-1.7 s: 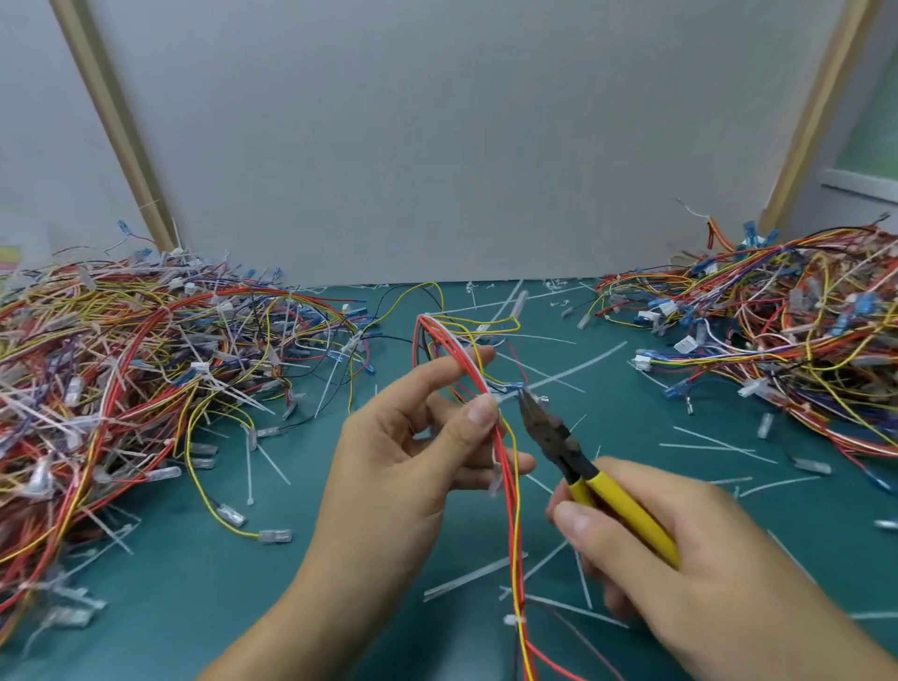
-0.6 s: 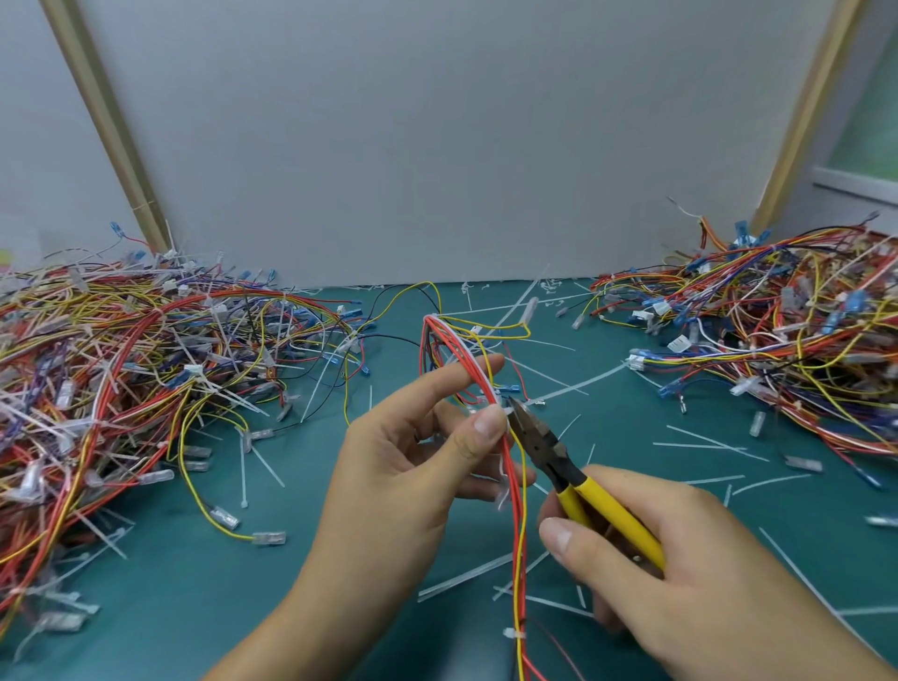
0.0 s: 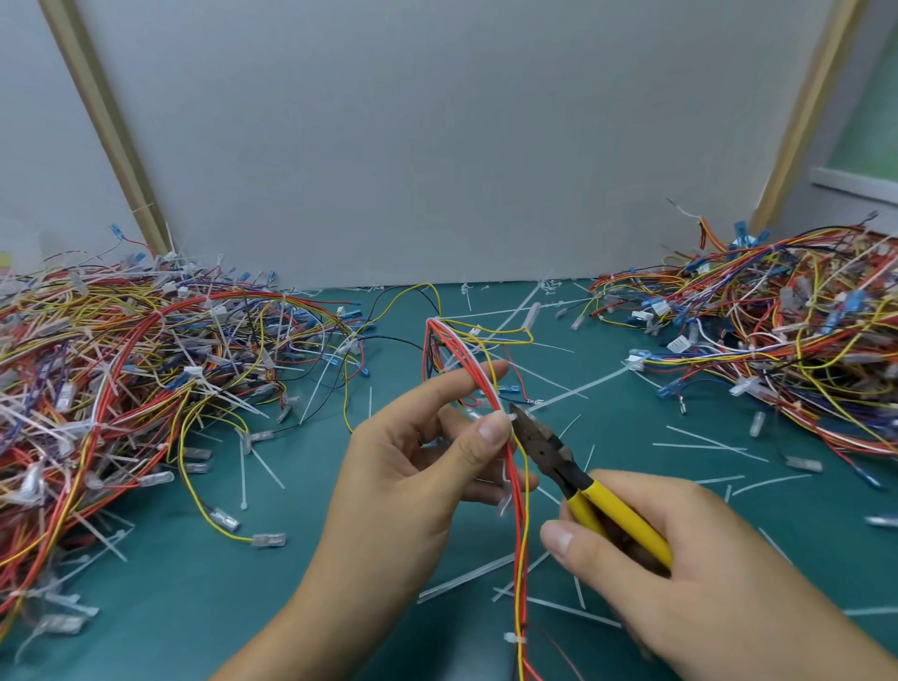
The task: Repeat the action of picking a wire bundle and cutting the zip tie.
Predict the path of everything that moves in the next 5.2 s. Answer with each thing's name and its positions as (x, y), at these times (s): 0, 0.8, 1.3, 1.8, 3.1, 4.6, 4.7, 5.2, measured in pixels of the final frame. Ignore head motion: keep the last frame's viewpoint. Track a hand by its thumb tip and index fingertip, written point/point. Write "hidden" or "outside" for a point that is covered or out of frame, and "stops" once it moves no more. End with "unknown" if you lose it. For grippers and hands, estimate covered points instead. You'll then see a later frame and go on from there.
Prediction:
yellow-handled wire cutters: (578, 489) (630, 419) (580, 474) (581, 479) (581, 496) stops
red and yellow wire bundle: (509, 452) (603, 486) (539, 479) (506, 468) (512, 465) stops
left hand: (511, 428)/(515, 373) (623, 572)/(584, 558) (550, 452)/(520, 443) (523, 477)/(507, 398) (519, 446)/(492, 374) (528, 444)/(497, 377) (528, 446)/(497, 377) (520, 442)/(494, 376)
right hand: (539, 521)/(585, 527) (587, 481)/(563, 444) (539, 538)/(513, 448) (578, 499)/(538, 513) (556, 524)/(564, 551) (524, 516)/(560, 614) (544, 543)/(555, 612) (577, 559)/(547, 606)

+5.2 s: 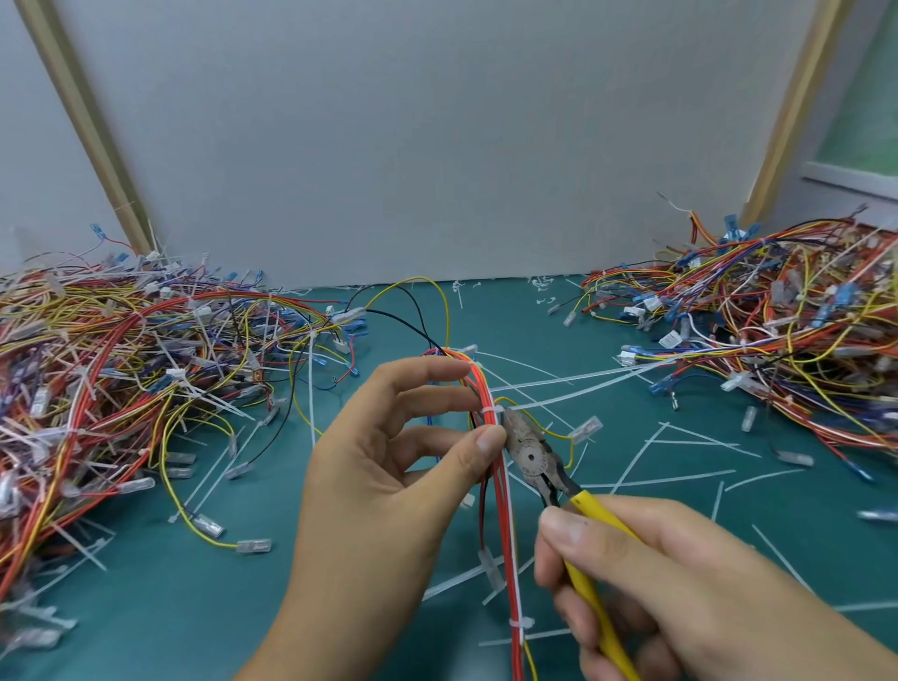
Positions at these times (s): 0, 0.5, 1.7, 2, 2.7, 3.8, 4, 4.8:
yellow-handled wire cutters: (568, 503) (568, 502) (643, 408) (631, 414) (605, 433) (565, 506) stops
red and yellow wire bundle: (500, 463) (499, 463) (560, 484) (562, 486) (486, 461) (465, 439) (484, 442) (492, 447)
left hand: (505, 442)/(477, 375) (507, 444)/(479, 376) (588, 540)/(542, 470) (593, 497)/(538, 516) (503, 469)/(510, 492) (464, 422)/(479, 391) (483, 432)/(502, 392) (493, 439)/(508, 389)
right hand: (559, 564)/(532, 610) (536, 537)/(562, 609) (583, 469)/(578, 444) (569, 484)/(569, 451) (555, 497)/(546, 473) (524, 522)/(556, 553) (546, 547)/(545, 557) (535, 534)/(556, 556)

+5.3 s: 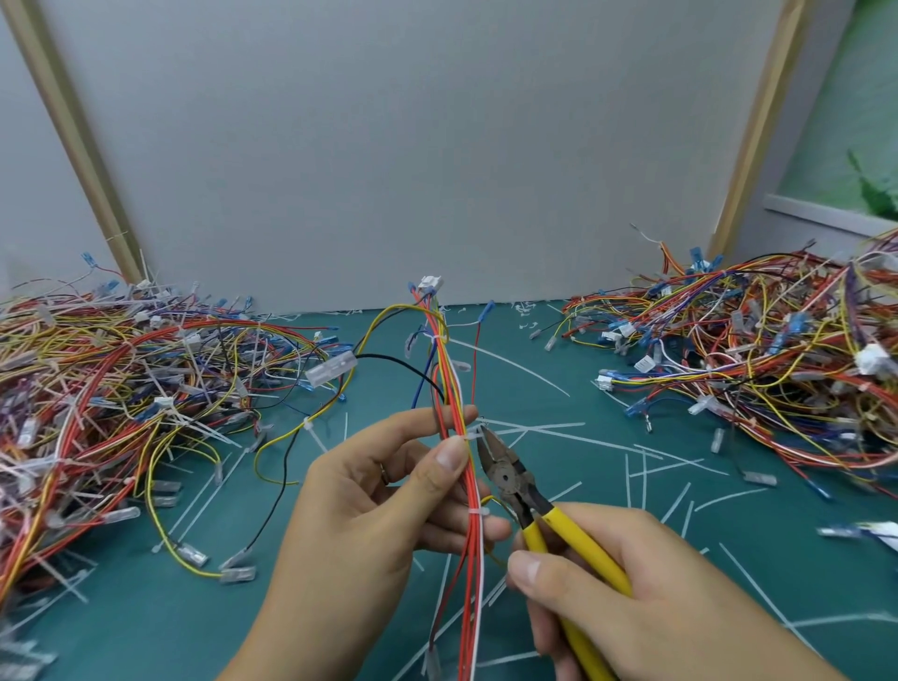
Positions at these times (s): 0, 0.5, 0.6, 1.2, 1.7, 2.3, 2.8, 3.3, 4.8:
yellow-handled wire cutters: (542, 521) (542, 523) (542, 522) (549, 525) (607, 442) (618, 432) (635, 422) (651, 404) (542, 519)
red and yellow wire bundle: (469, 470) (469, 473) (469, 472) (469, 472) (552, 466) (556, 489) (576, 480) (583, 482) (489, 495)
left hand: (465, 462)/(483, 421) (489, 460)/(483, 420) (483, 458)/(485, 419) (492, 451)/(485, 415) (507, 523)/(539, 508) (481, 461)/(476, 479) (454, 458)/(475, 463) (457, 465)/(460, 470) (452, 452)/(446, 448)
right hand: (502, 552)/(524, 586) (511, 559)/(535, 575) (509, 562)/(540, 569) (506, 561)/(562, 565) (556, 482)/(531, 478) (563, 495)/(544, 472) (565, 464)/(561, 461) (606, 427)/(591, 424) (502, 520)/(521, 548)

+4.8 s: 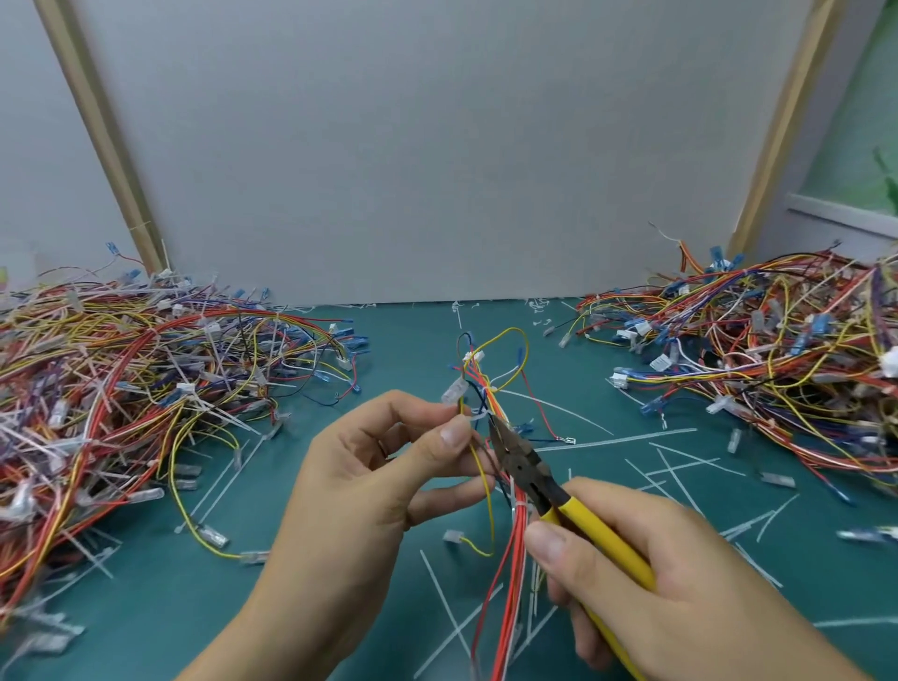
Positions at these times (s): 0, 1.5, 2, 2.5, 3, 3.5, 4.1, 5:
yellow-handled wire cutters: (560, 510) (558, 514) (560, 514) (557, 513) (556, 513) (558, 515) (607, 452) (646, 410)
red and yellow wire bundle: (508, 484) (512, 482) (513, 487) (509, 488) (508, 487) (510, 491) (510, 481) (588, 492)
left hand: (472, 441)/(466, 437) (478, 449)/(486, 414) (486, 453)/(492, 420) (482, 454)/(489, 421) (486, 453)/(485, 414) (490, 457)/(489, 416) (496, 484)/(493, 472) (504, 463)/(510, 482)
right hand: (522, 509)/(537, 539) (518, 524)/(545, 554) (519, 525)/(542, 545) (521, 533)/(527, 529) (521, 527)/(528, 542) (522, 528)/(536, 547) (555, 467)/(565, 499) (583, 496)/(578, 441)

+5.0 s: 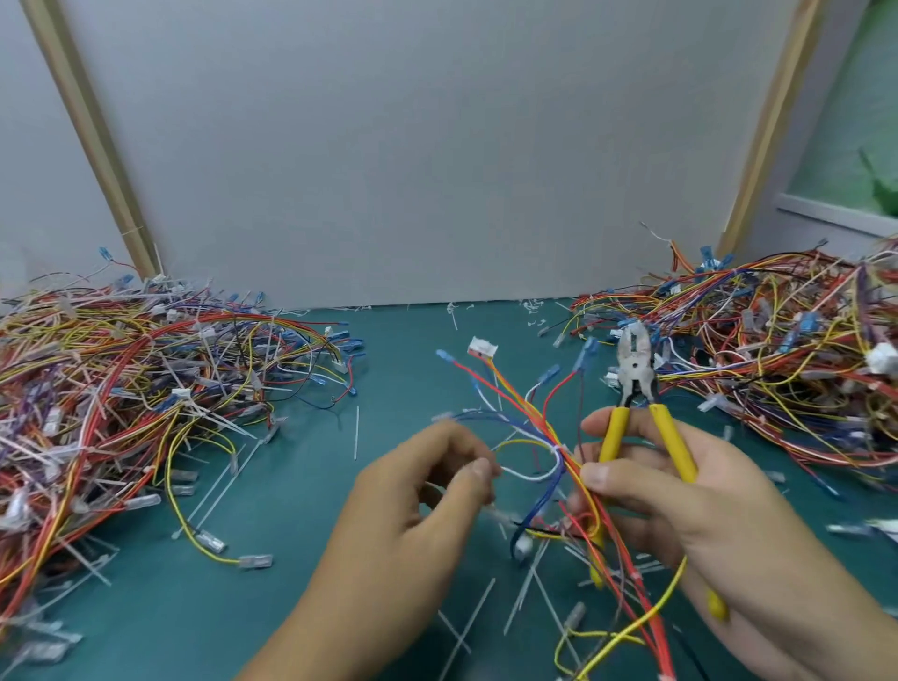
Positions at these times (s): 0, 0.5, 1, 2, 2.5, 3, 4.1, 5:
yellow-handled wire cutters: (638, 410) (630, 414) (625, 425) (597, 442) (727, 385) (575, 491) (569, 508) (569, 508)
red and yellow wire bundle: (582, 491) (557, 487) (506, 502) (524, 515) (506, 499) (483, 477) (499, 485) (500, 488)
left hand: (500, 464)/(506, 483) (545, 481)/(529, 500) (537, 489)/(535, 495) (570, 562)/(538, 550) (525, 502)/(514, 460) (493, 457)/(484, 416) (500, 468)/(487, 428) (504, 471)/(487, 433)
right hand: (577, 495)/(572, 441) (542, 524)/(566, 447) (559, 483)/(562, 445) (550, 511)/(554, 468) (659, 391)/(628, 338) (430, 471)/(422, 421) (542, 557)/(541, 502) (535, 547)/(545, 507)

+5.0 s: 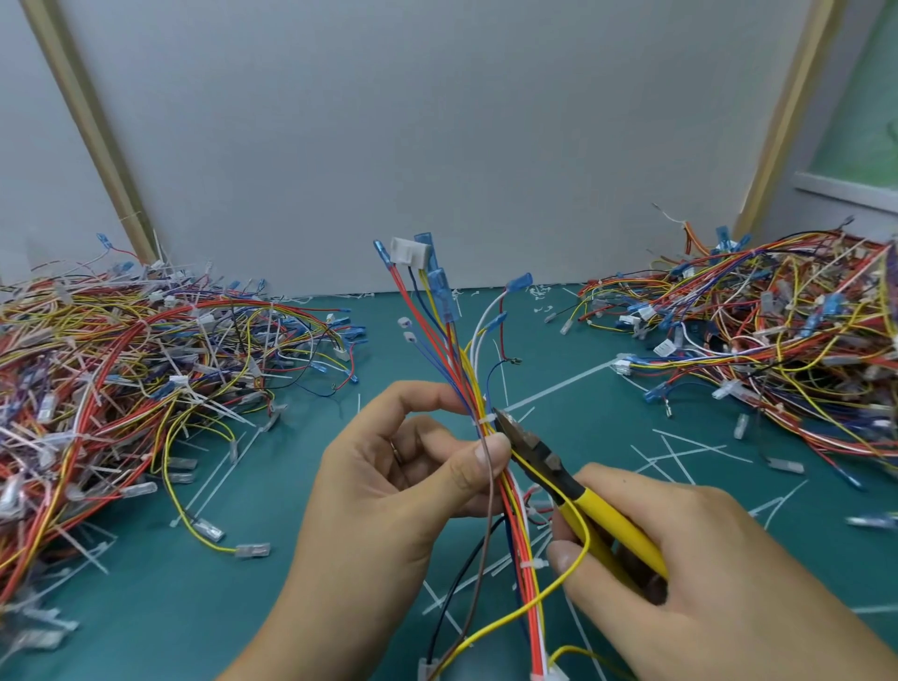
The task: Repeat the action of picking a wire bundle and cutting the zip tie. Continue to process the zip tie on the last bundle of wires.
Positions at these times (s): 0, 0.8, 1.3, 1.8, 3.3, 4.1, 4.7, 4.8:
yellow-handled wire cutters: (575, 498) (623, 400) (599, 507) (563, 524) (563, 524) hidden hidden hidden
red and yellow wire bundle: (502, 477) (468, 476) (464, 243) outside hidden hidden hidden hidden
left hand: (506, 460)/(488, 420) (472, 442)/(447, 423) unknown
right hand: (539, 540)/(550, 498) (583, 438)/(594, 426) (608, 526)/(593, 466) (753, 324)/(566, 328) (105, 384)/(126, 386) outside outside outside

